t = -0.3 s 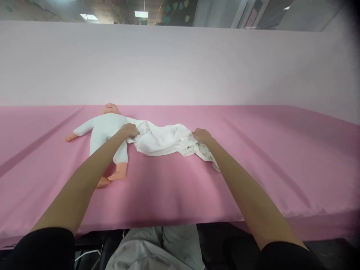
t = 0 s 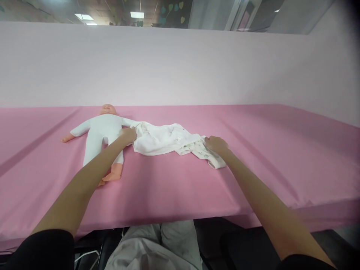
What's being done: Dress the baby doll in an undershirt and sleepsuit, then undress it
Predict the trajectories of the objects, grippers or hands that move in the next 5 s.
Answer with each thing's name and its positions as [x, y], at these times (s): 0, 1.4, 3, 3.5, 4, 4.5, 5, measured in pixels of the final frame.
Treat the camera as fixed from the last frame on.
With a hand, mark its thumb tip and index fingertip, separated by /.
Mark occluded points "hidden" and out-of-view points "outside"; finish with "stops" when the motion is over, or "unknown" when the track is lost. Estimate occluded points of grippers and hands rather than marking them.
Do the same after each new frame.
baby doll with white body: [105, 130] [105, 130] [105, 130] [107, 118] [111, 99] [167, 126] [165, 137]
white long-sleeved baby undershirt: [164, 140] [161, 140] [161, 141] [163, 142] [163, 142] [129, 149] [129, 149]
folded patterned baby pants: [209, 153] [246, 159] stops
left hand: [136, 135]/[133, 132] [149, 139]/[149, 138] [106, 123]/[96, 121] unknown

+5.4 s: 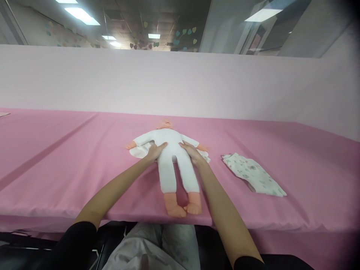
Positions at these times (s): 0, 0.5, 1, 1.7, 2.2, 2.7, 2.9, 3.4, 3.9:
white long-sleeved baby undershirt: [141, 152] [141, 152] [141, 152] [147, 149] [143, 145] [139, 143] [139, 142] [142, 146] [143, 147]
right hand: [178, 144]/[177, 141] [173, 139]/[169, 134] [141, 133]/[142, 122] [147, 128]/[147, 117] [146, 128]/[145, 118] [149, 135]/[142, 126] [148, 136]/[142, 130] [147, 139]/[145, 140] [149, 140]/[148, 137]

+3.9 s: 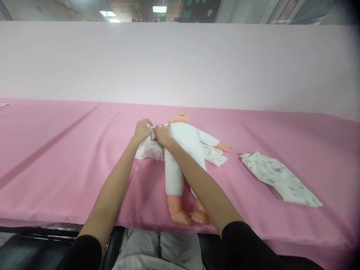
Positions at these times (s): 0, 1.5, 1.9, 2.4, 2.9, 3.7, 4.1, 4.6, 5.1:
white long-sleeved baby undershirt: [151, 148] [150, 144] [152, 142] [155, 139] [157, 140] [156, 141] stops
left hand: [147, 131]/[152, 126] [155, 127]/[157, 124] [138, 138]/[140, 139] [146, 131]/[147, 134] [151, 133]/[154, 130] [153, 138]/[152, 138] [153, 129]/[153, 135] [147, 135]/[145, 139] [148, 135]/[147, 140]
right hand: [155, 135]/[154, 131] [155, 122]/[156, 124] [163, 122]/[159, 120] [170, 119]/[164, 117] [173, 120]/[167, 117] [166, 124]/[164, 120] [153, 130]/[152, 129] [162, 130]/[157, 128] [161, 130]/[156, 128]

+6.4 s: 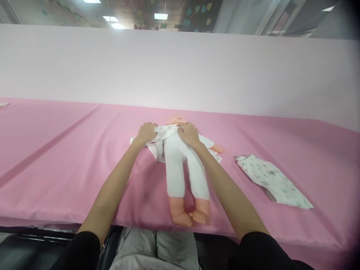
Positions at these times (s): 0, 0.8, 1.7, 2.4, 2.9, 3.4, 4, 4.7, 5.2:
left hand: [158, 134]/[158, 128] [199, 135]/[202, 134] [218, 143]/[208, 141] [224, 132]/[219, 126] [214, 125]/[210, 119] [213, 127]/[210, 113] [204, 132]/[214, 120] [202, 136]/[210, 121] [204, 136]/[211, 122]
right hand: [181, 129]/[178, 126] [199, 146]/[198, 148] [207, 146]/[202, 147] [206, 146]/[211, 145] [229, 142]/[229, 141] unknown

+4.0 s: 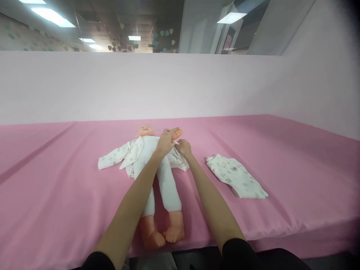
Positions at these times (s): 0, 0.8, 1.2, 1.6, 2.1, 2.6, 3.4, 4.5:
left hand: [171, 141]/[177, 128] [169, 144]/[175, 131] [171, 145]/[175, 131] [171, 145]/[176, 132] [171, 146]/[178, 132] [173, 146]/[180, 134] [168, 147]/[175, 140] [166, 149]/[169, 148]
right hand: [175, 143]/[176, 144] [179, 144]/[177, 146] [171, 153]/[171, 151] [173, 148]/[174, 148] [168, 149]/[167, 149] [172, 148]/[169, 147] [176, 143]/[178, 142] [176, 141]/[177, 142]

